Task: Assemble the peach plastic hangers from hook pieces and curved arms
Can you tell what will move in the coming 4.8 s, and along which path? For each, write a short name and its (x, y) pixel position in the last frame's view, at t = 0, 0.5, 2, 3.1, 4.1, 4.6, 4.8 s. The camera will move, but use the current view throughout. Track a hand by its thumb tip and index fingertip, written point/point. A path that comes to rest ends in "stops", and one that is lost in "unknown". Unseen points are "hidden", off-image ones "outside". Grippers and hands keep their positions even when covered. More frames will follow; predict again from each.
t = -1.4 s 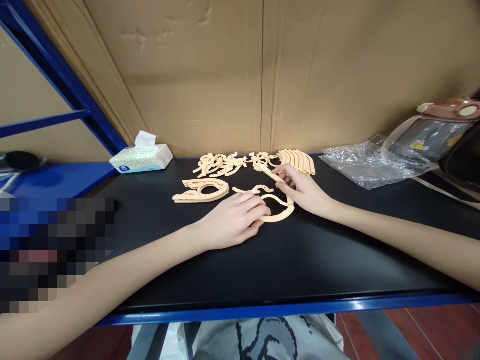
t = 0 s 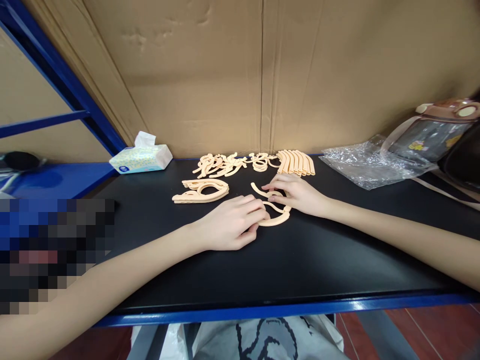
partly assembled peach folding hanger: (273, 215) (276, 215) (260, 207) (260, 208) (258, 206) stops
small peach curved hanger arm: (267, 193) (271, 180) (279, 176) (277, 181) (276, 185) (278, 183) (279, 180)
left hand: (257, 224)/(267, 224) (255, 219)/(266, 219) (251, 203)/(249, 205) (260, 215)/(249, 208) (262, 216)/(245, 216) (254, 214)/(253, 215) (251, 214)/(253, 216)
right hand: (268, 198)/(263, 191) (274, 183)/(271, 185) (279, 184)/(282, 183) (282, 186)/(269, 184) (276, 187)/(272, 189) (275, 186)/(283, 194) (279, 183)/(282, 190)

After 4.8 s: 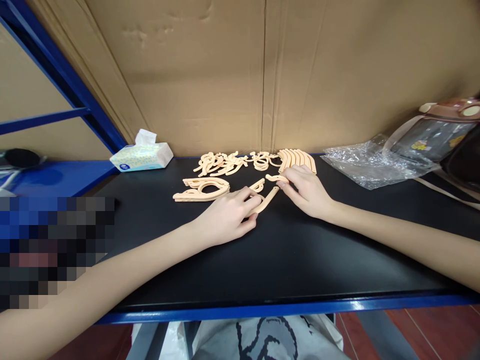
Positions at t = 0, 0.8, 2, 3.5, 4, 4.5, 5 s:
small peach curved hanger arm: (281, 179) (279, 181) (279, 179) (280, 201) (279, 200) (278, 195) (278, 191)
left hand: (252, 213)/(255, 215) (255, 215)/(250, 218) (260, 210)/(258, 204) (263, 213)/(248, 218) (263, 206)/(249, 209) (265, 216)/(258, 221) (263, 212)/(261, 217)
right hand: (280, 182)/(284, 189) (275, 186)/(269, 186) (277, 183)/(269, 181) (271, 207)/(268, 206) (270, 207)/(269, 205) (273, 199)/(271, 202) (273, 193)/(266, 192)

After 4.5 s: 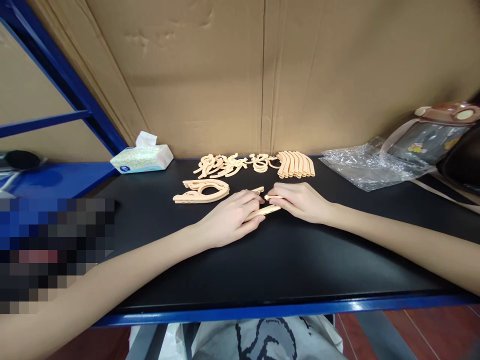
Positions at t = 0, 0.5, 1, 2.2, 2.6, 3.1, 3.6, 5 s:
partly assembled peach folding hanger: (263, 208) (263, 204) (261, 202) stops
left hand: (264, 218)/(257, 222) (263, 214)/(260, 218) (261, 209)/(261, 212) (260, 204)/(256, 212) (259, 204)/(257, 211) (260, 206)/(260, 212) (261, 208)/(262, 214) (260, 208)/(258, 212)
right hand: (272, 201)/(270, 203) (272, 195)/(265, 194) (274, 195)/(270, 200) (271, 199)/(272, 196) (271, 200)/(275, 199) (271, 200)/(275, 201) (270, 203)/(274, 205) (269, 201)/(278, 200)

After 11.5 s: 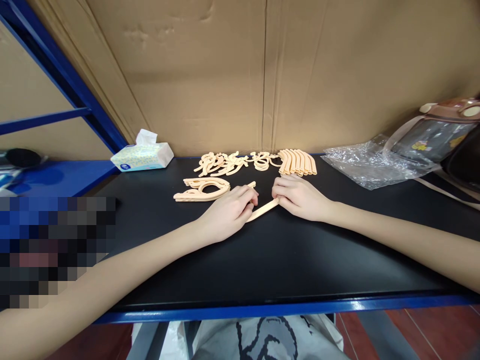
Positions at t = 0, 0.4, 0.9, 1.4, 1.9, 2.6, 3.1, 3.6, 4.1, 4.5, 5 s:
partly assembled peach folding hanger: (257, 211) (258, 212) (259, 214) (259, 214) (259, 214) (257, 217) (255, 218) stops
small peach curved hanger arm: (279, 198) (280, 197) (280, 199) (279, 195) (274, 188) (270, 195) (267, 202) (267, 203) (268, 205) stops
right hand: (277, 195)/(277, 202) (278, 193)/(277, 202) (279, 192)/(276, 199) (278, 193)/(275, 195) (276, 195)/(272, 198) (269, 217)/(274, 206) (270, 223)/(272, 208) (272, 227)/(271, 210) (271, 225)/(269, 211) stops

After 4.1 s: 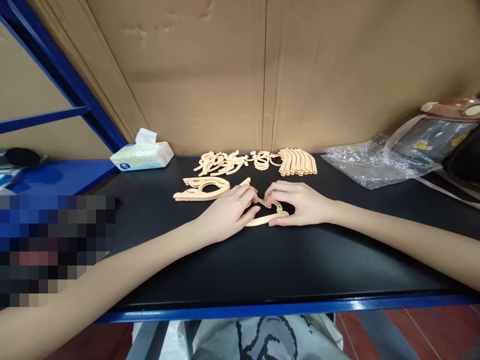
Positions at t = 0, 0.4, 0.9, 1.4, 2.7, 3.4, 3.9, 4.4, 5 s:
left hand: (259, 208)/(259, 208) (260, 209)/(255, 210) (251, 208)/(255, 210) (247, 200)/(255, 202) (250, 200)/(255, 203) (251, 200)/(255, 204) (252, 200)/(255, 203) (253, 201)/(256, 203) (246, 206)/(262, 198)
right hand: (271, 224)/(269, 210) (272, 226)/(270, 212) (271, 226)/(270, 214) (273, 231)/(274, 218) (275, 211)/(265, 212) (273, 212)/(267, 213) (275, 211)/(271, 214) (276, 211)/(270, 214) (273, 202)/(270, 204)

